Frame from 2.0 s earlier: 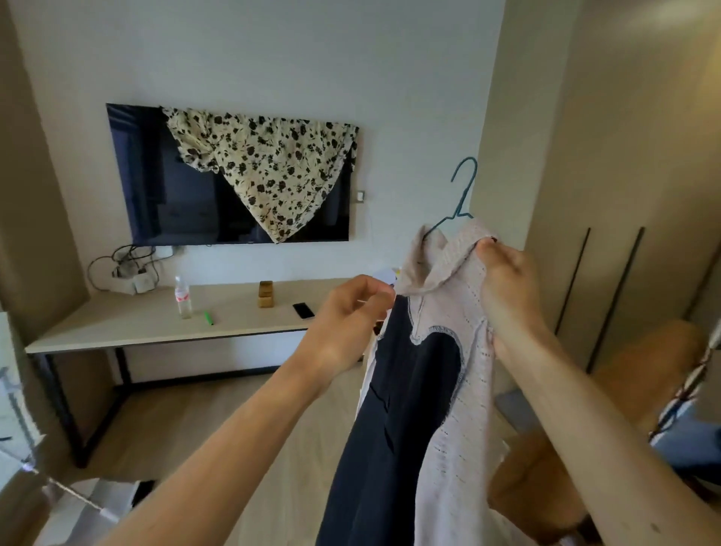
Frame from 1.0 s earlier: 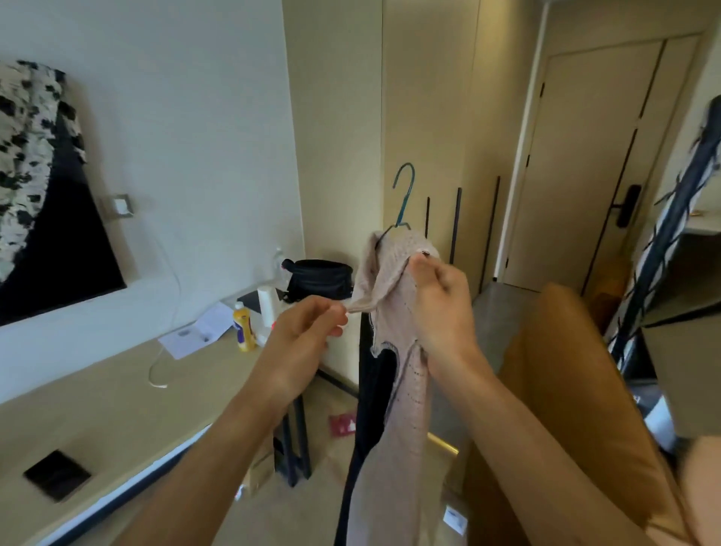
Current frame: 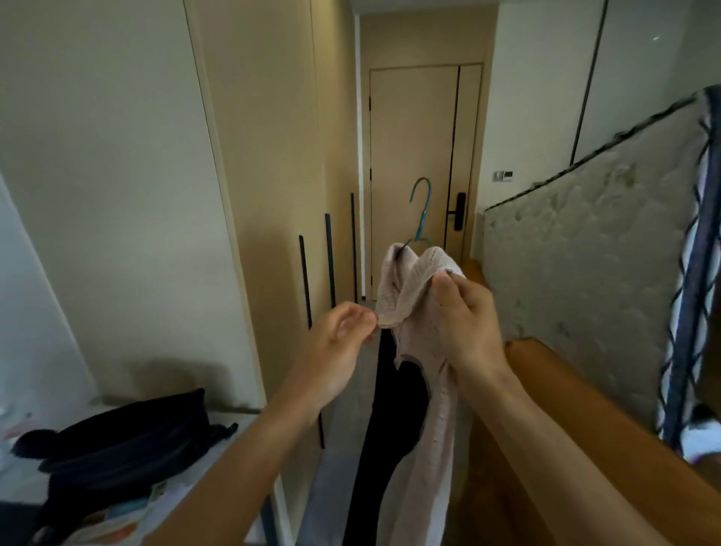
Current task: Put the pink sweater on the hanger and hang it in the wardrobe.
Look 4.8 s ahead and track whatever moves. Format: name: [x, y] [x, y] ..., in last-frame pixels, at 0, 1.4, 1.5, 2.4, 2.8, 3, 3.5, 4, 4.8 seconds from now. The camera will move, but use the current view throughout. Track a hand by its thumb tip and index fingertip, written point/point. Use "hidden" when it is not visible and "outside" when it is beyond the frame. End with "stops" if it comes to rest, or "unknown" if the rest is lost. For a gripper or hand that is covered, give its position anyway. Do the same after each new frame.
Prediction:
pink and black collared sweater: [411, 405] [397, 241] [396, 239] [365, 215] [372, 218] [379, 220] [391, 228] [399, 226] [397, 215]
teal wire hanger: [418, 238] [401, 195] [400, 196] [360, 197] [354, 199] [357, 199] [362, 200] [375, 194] [381, 181]
wooden wardrobe door with black edge handle: [335, 180] [335, 180] [335, 180] [335, 180] [343, 187] [338, 189] [357, 191] [376, 195] [381, 189]
left hand: [373, 313]/[381, 327] [378, 206]/[369, 213] [377, 205]/[370, 213] [348, 203]/[347, 208] [350, 205]/[355, 208] [359, 203]/[359, 210] [372, 204]/[371, 211] [378, 200]/[378, 208] [381, 189]/[376, 196]
right hand: [441, 271]/[444, 312] [428, 200]/[428, 210] [427, 202]/[426, 212] [354, 205]/[352, 207] [330, 216]/[330, 218] [330, 217]/[329, 218] [343, 216]/[346, 216] [375, 211]/[377, 213] [406, 200]/[404, 202]

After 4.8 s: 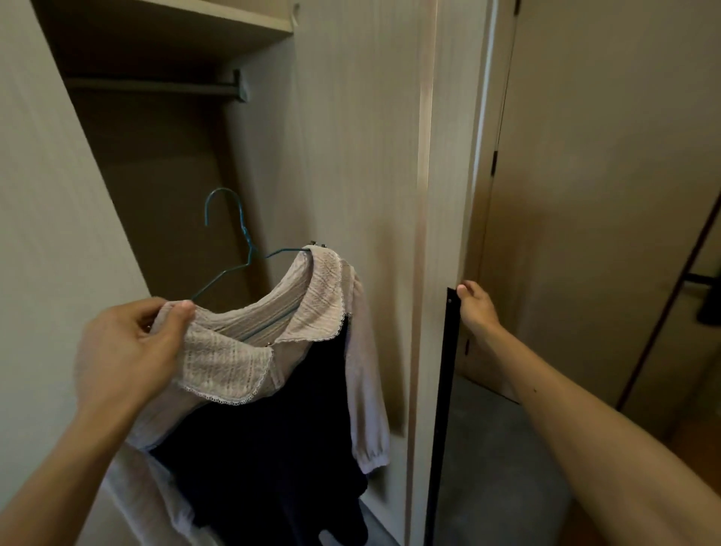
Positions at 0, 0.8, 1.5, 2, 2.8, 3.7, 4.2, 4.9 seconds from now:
pink and black collared sweater: [259, 422] [310, 361] [262, 292] [256, 252] [147, 280] outside outside outside
teal wire hanger: [250, 250] [311, 206] [200, 133] [209, 131] [26, 125] outside outside outside
wooden wardrobe door with black edge handle: [383, 236] [378, 127] [378, 127] [378, 127] hidden hidden hidden hidden
plain wooden wardrobe door: [51, 259] [51, 259] outside outside outside hidden hidden outside
left hand: [186, 300]/[184, 319] [234, 228]/[237, 240] [158, 235]/[144, 211] [145, 241]/[128, 218] outside unknown
right hand: [460, 284]/[462, 282] [370, 238]/[369, 259] [211, 140]/[214, 162] [212, 143]/[216, 150] [32, 141]/[52, 164] outside outside outside

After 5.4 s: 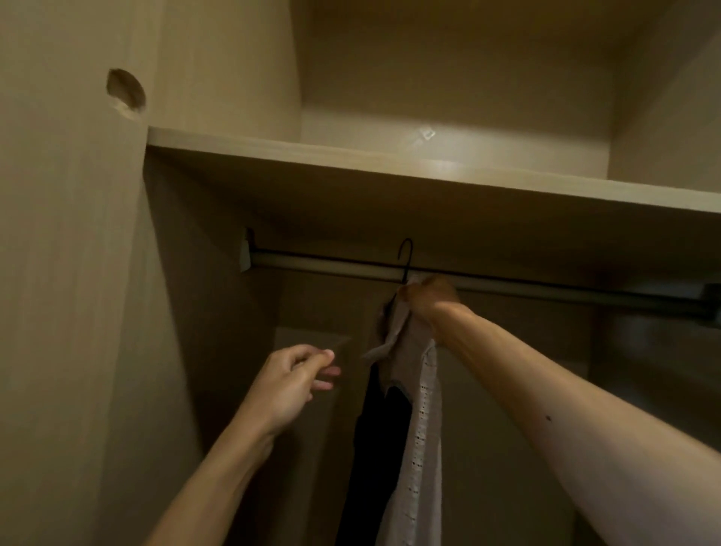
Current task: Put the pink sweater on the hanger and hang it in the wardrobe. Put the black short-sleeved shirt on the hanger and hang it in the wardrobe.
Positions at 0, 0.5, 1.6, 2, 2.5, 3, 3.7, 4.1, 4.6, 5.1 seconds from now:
pink and black collared sweater: [397, 428] [392, 475] hidden hidden hidden hidden hidden hidden hidden hidden
teal wire hanger: [404, 280] [405, 315] hidden hidden hidden hidden hidden hidden hidden hidden
left hand: [327, 349]/[337, 356] [341, 362]/[354, 375] unknown
right hand: [403, 286]/[407, 295] [393, 335]/[399, 342] unknown

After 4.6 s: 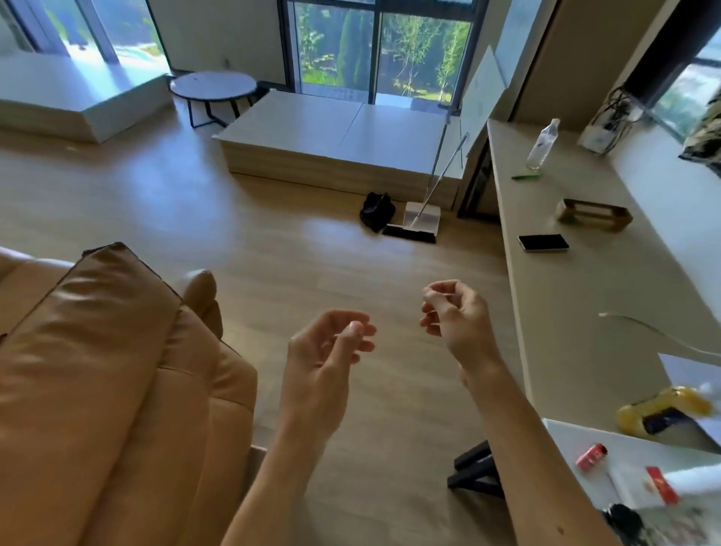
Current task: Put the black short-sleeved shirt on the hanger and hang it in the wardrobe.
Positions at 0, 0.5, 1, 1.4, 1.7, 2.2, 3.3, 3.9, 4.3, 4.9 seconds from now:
left hand: [359, 327]/[370, 323] [360, 154]/[371, 156] [323, 83]/[329, 88] [271, 62]/[277, 60] [223, 46]/[229, 45] [124, 16]/[129, 19] outside outside outside [43, 342]/[39, 358]
right hand: [429, 288]/[426, 291] [402, 167]/[400, 172] [345, 94]/[344, 100] [285, 59]/[285, 64] [236, 47]/[236, 52] [143, 33]/[144, 36] outside outside outside outside

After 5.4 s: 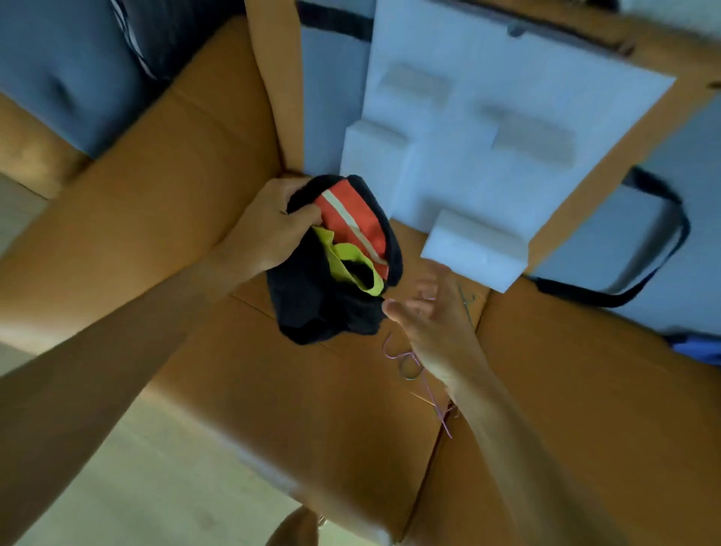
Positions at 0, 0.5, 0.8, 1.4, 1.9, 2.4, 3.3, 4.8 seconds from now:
black short-sleeved shirt with lime trim: [332, 265] hidden hidden hidden hidden hidden hidden [84, 378]

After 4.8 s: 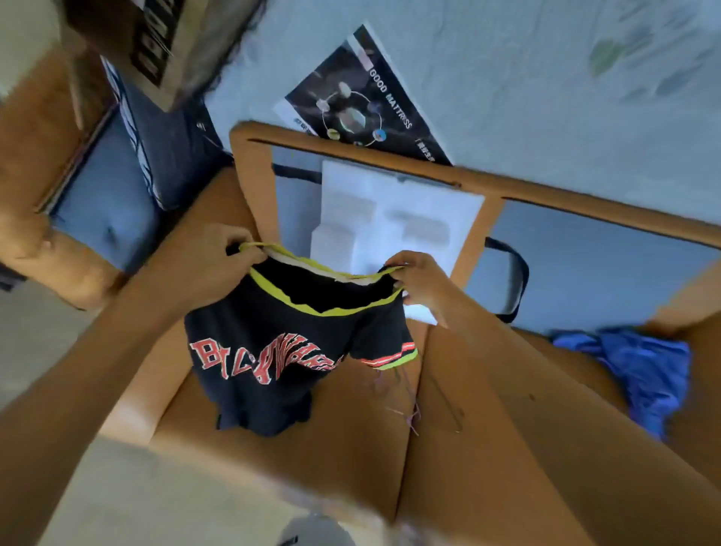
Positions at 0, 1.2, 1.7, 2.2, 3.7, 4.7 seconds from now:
black short-sleeved shirt with lime trim: [287, 343] hidden hidden [385, 362] [525, 232] outside
dark green wire hanger: [434, 394] [433, 379] [462, 369] [521, 348] outside hidden
right hand: [401, 281]/[390, 276] [422, 387]/[423, 394] unknown

